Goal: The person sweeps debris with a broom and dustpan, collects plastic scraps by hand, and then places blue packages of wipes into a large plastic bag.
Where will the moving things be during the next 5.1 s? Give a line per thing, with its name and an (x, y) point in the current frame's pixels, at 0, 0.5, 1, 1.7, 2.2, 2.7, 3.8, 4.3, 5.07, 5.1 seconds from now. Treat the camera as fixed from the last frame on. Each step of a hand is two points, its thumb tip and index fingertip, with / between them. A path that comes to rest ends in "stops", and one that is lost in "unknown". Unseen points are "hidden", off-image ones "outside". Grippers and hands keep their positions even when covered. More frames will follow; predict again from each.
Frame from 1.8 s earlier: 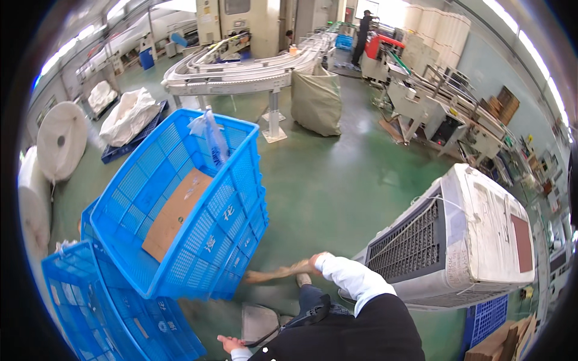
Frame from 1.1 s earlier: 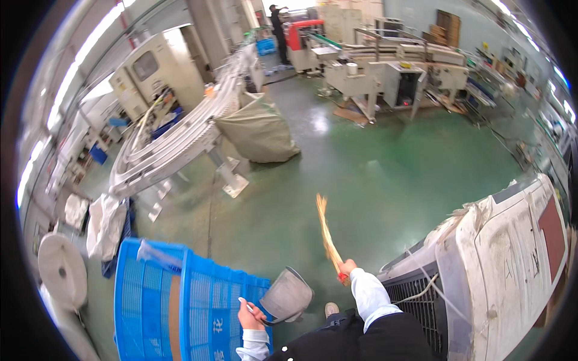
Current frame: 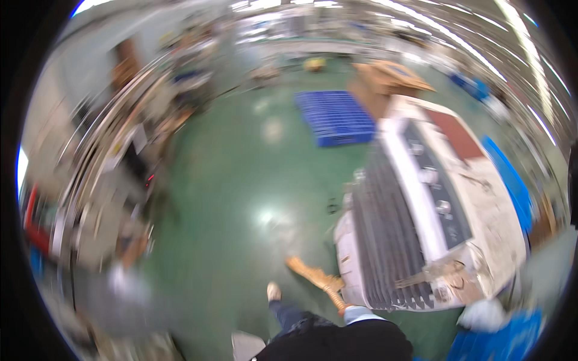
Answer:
straw broom: (323, 282) (275, 214) (299, 190) (292, 125) (279, 90) (265, 79) (228, 40) (230, 35) (246, 42) (246, 42)
gray long-handled dustpan: (247, 346) (225, 248) (219, 164) (229, 94) (234, 66) (232, 42) (222, 21) (223, 22) (230, 19) (230, 19)
left hand: (205, 352)/(212, 352) (210, 194)/(212, 200) (213, 141)/(214, 146) (200, 88)/(202, 93) (219, 60)/(219, 63) (217, 38)/(215, 39) (218, 19)/(217, 20) (219, 20)/(219, 21) (229, 18)/(229, 19) (229, 18)/(229, 18)
right hand: (338, 314)/(343, 311) (288, 242)/(294, 244) (286, 207)/(292, 212) (293, 138)/(295, 141) (279, 97)/(282, 101) (272, 82)/(274, 83) (228, 42)/(229, 43) (226, 37)/(227, 39) (242, 43)/(243, 44) (242, 43)/(242, 43)

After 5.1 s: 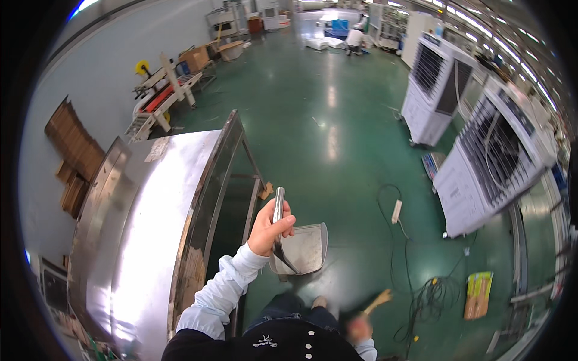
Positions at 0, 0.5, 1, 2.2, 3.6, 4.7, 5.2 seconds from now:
straw broom: (371, 307) (357, 166) (333, 136) (207, 99) (145, 130) (189, 103) (200, 94)
gray long-handled dustpan: (301, 249) (294, 111) (275, 66) (185, 108) (149, 131) (166, 120) (177, 110)
left hand: (292, 218)/(289, 210) (292, 97)/(287, 99) (263, 64)/(261, 67) (181, 104)/(186, 105) (147, 121)/(150, 119) (144, 118)/(145, 121) (152, 99)/(150, 106)
right hand: (355, 320)/(356, 321) (361, 204)/(362, 203) (338, 157)/(340, 159) (219, 95)/(219, 97) (153, 118)/(154, 121) (194, 99)/(196, 101) (206, 92)/(208, 93)

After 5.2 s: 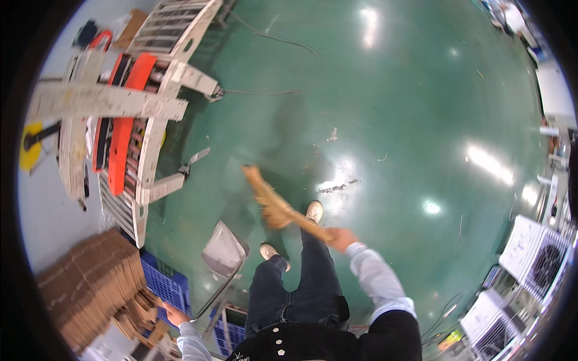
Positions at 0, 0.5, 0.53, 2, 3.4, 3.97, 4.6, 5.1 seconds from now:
straw broom: (289, 213) (404, 168) (413, 181) (464, 102) (512, 83) (510, 61) (459, 20) (452, 1)
gray long-handled dustpan: (225, 251) (240, 179) (246, 174) (346, 19) (439, 27) (444, 23) (454, 57) (462, 76)
small yellow scrap: (480, 74) (480, 74) (480, 74) (480, 74) (480, 74) outside outside outside
left hand: (160, 303)/(166, 302) (151, 216)/(151, 219) (155, 208)/(156, 212) outside outside outside/(433, 3) (473, 48)/(470, 61) (486, 84)/(489, 99)
right hand: (327, 242)/(326, 228) (393, 266)/(408, 251) (391, 267)/(406, 254) (443, 112)/(446, 117) (505, 84)/(507, 87) (510, 69)/(510, 71) (497, 51)/(492, 52) (478, 18)/(473, 16)

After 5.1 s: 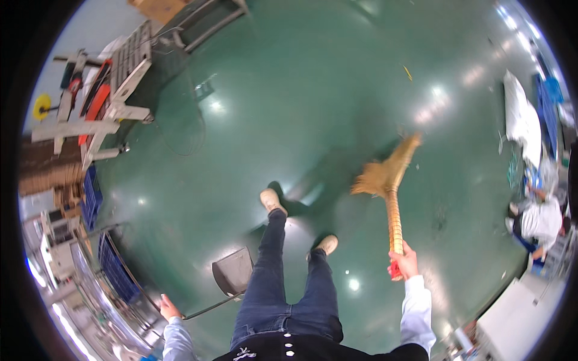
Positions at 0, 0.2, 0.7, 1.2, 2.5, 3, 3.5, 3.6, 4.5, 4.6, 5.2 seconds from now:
straw broom: (391, 192) (287, 138) (253, 92) (195, 53) outside outside outside outside (492, 44) (490, 58) (541, 138)
gray long-handled dustpan: (233, 273) (219, 258) (196, 185) (187, 124) outside outside outside outside (473, 9) (481, 16) (508, 46)
left hand: (162, 294)/(167, 301) (165, 279)/(173, 287) (142, 251)/(149, 257) (119, 152)/(126, 166) outside outside outside outside outside outside (518, 23)/(514, 17)
right hand: (390, 255)/(397, 240) (301, 226)/(307, 210) (271, 123)/(278, 120) (209, 59)/(215, 60) outside outside outside outside/(441, 6) (484, 34)/(485, 39) (482, 41)/(480, 47) (536, 128)/(533, 131)

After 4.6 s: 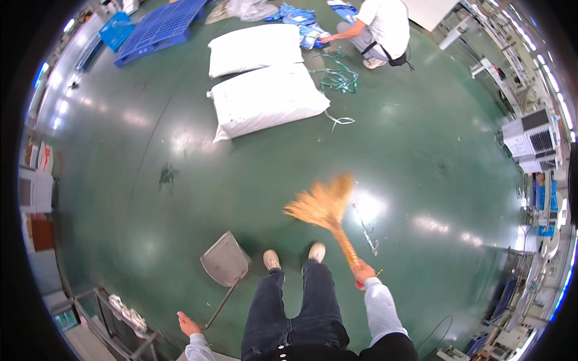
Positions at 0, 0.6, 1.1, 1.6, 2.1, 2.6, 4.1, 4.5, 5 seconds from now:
straw broom: (335, 227) (346, 66) (401, 107) (418, 176) (384, 179) (410, 237) (478, 129) (491, 181) (490, 204)
gray long-handled dustpan: (225, 260) (256, 196) (305, 150) (309, 155) (288, 209) (319, 215) (433, 131) (460, 125) (486, 142)
tangle of green plastic strips: (339, 77) (339, 77) (397, 141) (409, 212) (411, 262) stops
left hand: (177, 312)/(187, 318) (186, 216)/(175, 230) (220, 153)/(222, 172) (232, 143)/(236, 160) (219, 162)/(203, 187) (260, 149)/(241, 180) (437, 85)/(430, 94) (466, 83)/(462, 89) (494, 107)/(491, 108)
right hand: (354, 266)/(358, 260) (350, 89)/(351, 90) (418, 140)/(417, 140) (413, 199)/(411, 203) (385, 212)/(385, 208) (414, 282)/(415, 276) (478, 143)/(477, 144) (493, 188)/(492, 190) (494, 205)/(491, 205)

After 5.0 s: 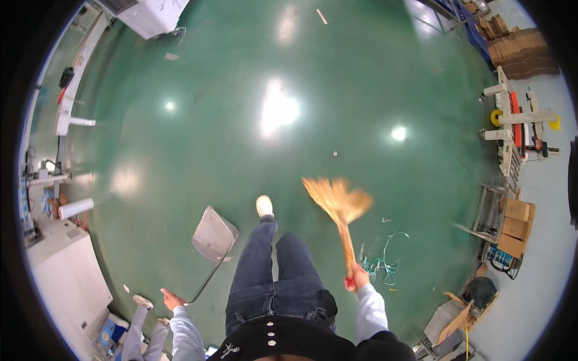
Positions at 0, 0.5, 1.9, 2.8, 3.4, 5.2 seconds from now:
straw broom: (341, 222) (271, 49) outside outside outside (160, 33)
gray long-handled dustpan: (215, 235) (193, 151) (221, 22) (283, 18) (288, 40) (275, 11)
left hand: (159, 287)/(172, 295) (130, 189)/(141, 201) (180, 26)/(184, 38) (258, 32)/(275, 37) (318, 54)/(330, 63) outside
right hand: (354, 265)/(351, 264) (279, 92)/(288, 85) outside outside outside outside/(182, 2)

